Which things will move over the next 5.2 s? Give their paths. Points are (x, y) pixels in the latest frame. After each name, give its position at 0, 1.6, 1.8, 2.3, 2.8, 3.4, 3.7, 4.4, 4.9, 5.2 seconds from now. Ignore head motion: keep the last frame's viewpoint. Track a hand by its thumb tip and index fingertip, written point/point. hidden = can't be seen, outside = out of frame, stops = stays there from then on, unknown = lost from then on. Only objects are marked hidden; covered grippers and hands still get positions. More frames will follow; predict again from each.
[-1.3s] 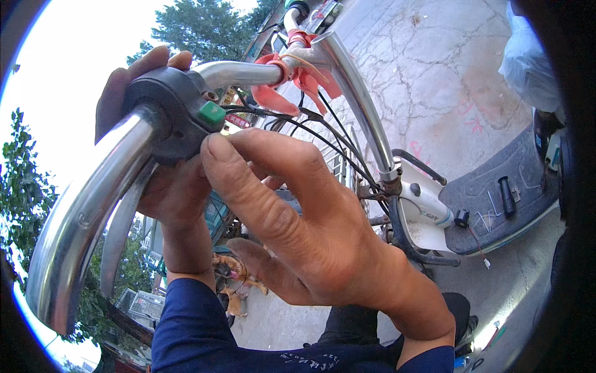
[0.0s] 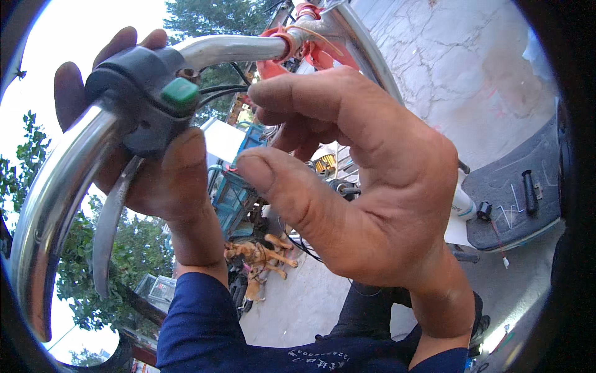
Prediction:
black switch housing with green button: (144, 101) (179, 90) (210, 78) (229, 82) (233, 81) (211, 84) (217, 78) (195, 78) (182, 83) (157, 92)
left hand: (203, 130)/(58, 75) (136, 164)/(156, 50) (101, 102)/(163, 30) (84, 24)/(231, 48) (96, 11)/(250, 36) (69, 24)/(212, 55) (79, 11)/(214, 43) outside/(235, 12) (199, 36)/outside (132, 55)/outside
right hand: (254, 175)/(256, 101) (231, 128)/(237, 98) (240, 121)/(241, 91) (307, 114)/(289, 56) (302, 109)/(279, 47) (283, 114)/(265, 57) (285, 135)/(310, 53) (251, 128)/(241, 102) (248, 121)/(199, 99) (241, 135)/(227, 79)

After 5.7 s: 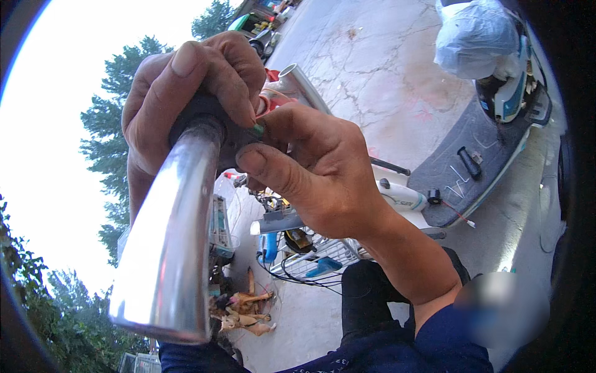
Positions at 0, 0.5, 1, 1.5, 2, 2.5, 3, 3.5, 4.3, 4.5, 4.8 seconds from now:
black switch housing with green button: (216, 129) (208, 133) (202, 135) (208, 126) (210, 133) (218, 130) (214, 133) (210, 132) (210, 138) (212, 137) (217, 142)
left hand: (179, 54)/(241, 111) (133, 126)/(214, 92) (160, 217)/(166, 98) (182, 189)/(184, 79) (161, 146)/(202, 86) (214, 166)/(241, 82) (215, 197)/(222, 82) (214, 193)/(215, 82) (174, 106)/(207, 96) (170, 125)/(204, 98) (179, 165)/(204, 99)
right hand: (253, 162)/(240, 140) (239, 176)/(242, 153) (239, 174)/(252, 162) (241, 179)/(255, 167) (238, 178)/(252, 172) (242, 168)/(255, 164) (243, 168)/(258, 172) (239, 170)/(249, 166) (238, 180)/(240, 147) stops

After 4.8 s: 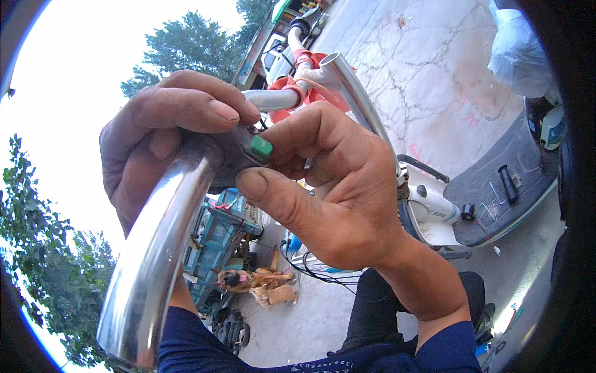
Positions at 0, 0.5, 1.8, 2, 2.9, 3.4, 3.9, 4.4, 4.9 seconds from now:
black switch housing with green button: (228, 154) (222, 142) (270, 121) (265, 124) (261, 124) (265, 135) (260, 138) (241, 134) (245, 131)
left hand: (175, 191)/(212, 106) (154, 145)/(170, 52) (307, 140)/(203, 102) (312, 138)/(203, 101) (300, 129)/(187, 100) (295, 136)/(216, 101) (297, 137)/(208, 103) (291, 150)/(198, 101) (301, 143)/(205, 98)
right hand: (248, 194)/(260, 149) (256, 181)/(274, 151) (273, 85)/(302, 87) (254, 91)/(277, 84) (253, 97)/(281, 83) (259, 99)/(279, 82) (284, 199)/(270, 73) (259, 174)/(271, 86) (272, 174)/(269, 79)

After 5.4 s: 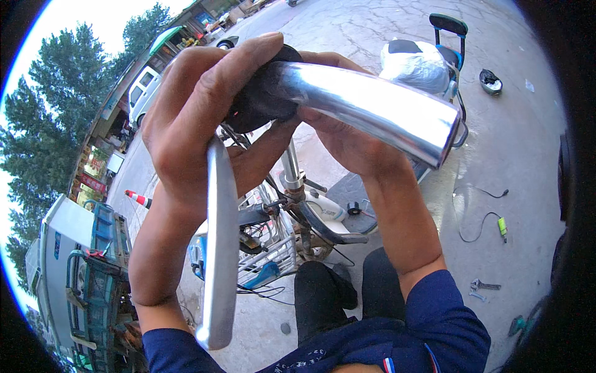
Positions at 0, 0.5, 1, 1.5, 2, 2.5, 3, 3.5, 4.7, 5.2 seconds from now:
black switch housing with green button: (263, 91) (261, 90) (258, 91) (262, 88) (255, 96) (251, 92) (258, 87) (235, 81) (249, 93) (267, 84)
left hand: (277, 112)/(272, 39) (280, 118)/(274, 35) (283, 115)/(268, 45) (294, 114)/(246, 40) (285, 110)/(279, 46) (277, 107)/(273, 46) (285, 113)/(271, 41) (270, 110)/(245, 41) (270, 129)/(218, 32) (271, 145)/(250, 39)
right hand: (308, 114)/(289, 59) (298, 109)/(288, 61) (313, 129)/(288, 58) (304, 59)/(286, 64) (329, 88)/(289, 60) (294, 113)/(287, 58) (297, 100)/(283, 73) (363, 150)/(344, 122) (359, 176)/(346, 152) (304, 123)/(271, 98)

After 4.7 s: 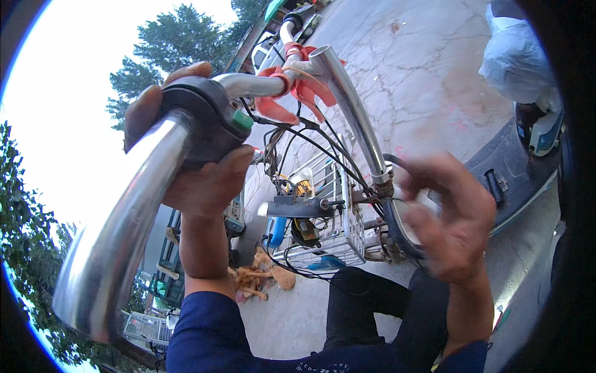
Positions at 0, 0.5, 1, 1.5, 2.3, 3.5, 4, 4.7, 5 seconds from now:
black switch housing with green button: (207, 119) (208, 112) (208, 111) (207, 110) (216, 113) (217, 108) (220, 107) (212, 111) (211, 112)
left hand: (254, 148)/(150, 77) (229, 178)/(160, 81) (261, 167)/(159, 79) (281, 150)/(168, 88) (272, 156)/(161, 71) (276, 153)/(171, 70) (272, 164)/(175, 66) (266, 148)/(161, 69) (268, 154)/(149, 74)
right hand: (418, 207)/(417, 164) (242, 162)/(250, 110) (241, 147)/(249, 112) (222, 123)/(228, 75) (294, 158)/(281, 93) (271, 170)/(272, 95) (264, 175)/(271, 102) (287, 87)/(249, 113) (260, 89)/(222, 100)

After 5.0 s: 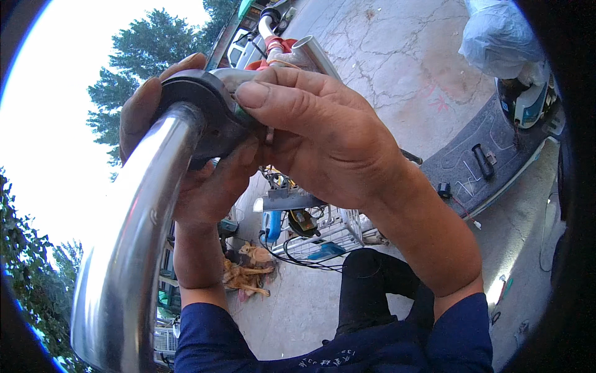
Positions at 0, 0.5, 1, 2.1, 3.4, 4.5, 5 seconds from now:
black switch housing with green button: (207, 112) (204, 113) (198, 113) (211, 107) (227, 92) (251, 70) (262, 53)
left hand: (264, 148)/(144, 78) (262, 139)/(138, 76) (249, 143)/(129, 83) (261, 134)/(145, 64) (225, 121)/(194, 74) (289, 90)/(288, 76) (310, 80)/(316, 76)
right hand: (254, 85)/(215, 100) (257, 80)/(215, 94) (298, 155)/(264, 114) (284, 155)/(272, 101) (260, 115)/(263, 80) (313, 114)/(294, 83) (270, 127)/(299, 88)

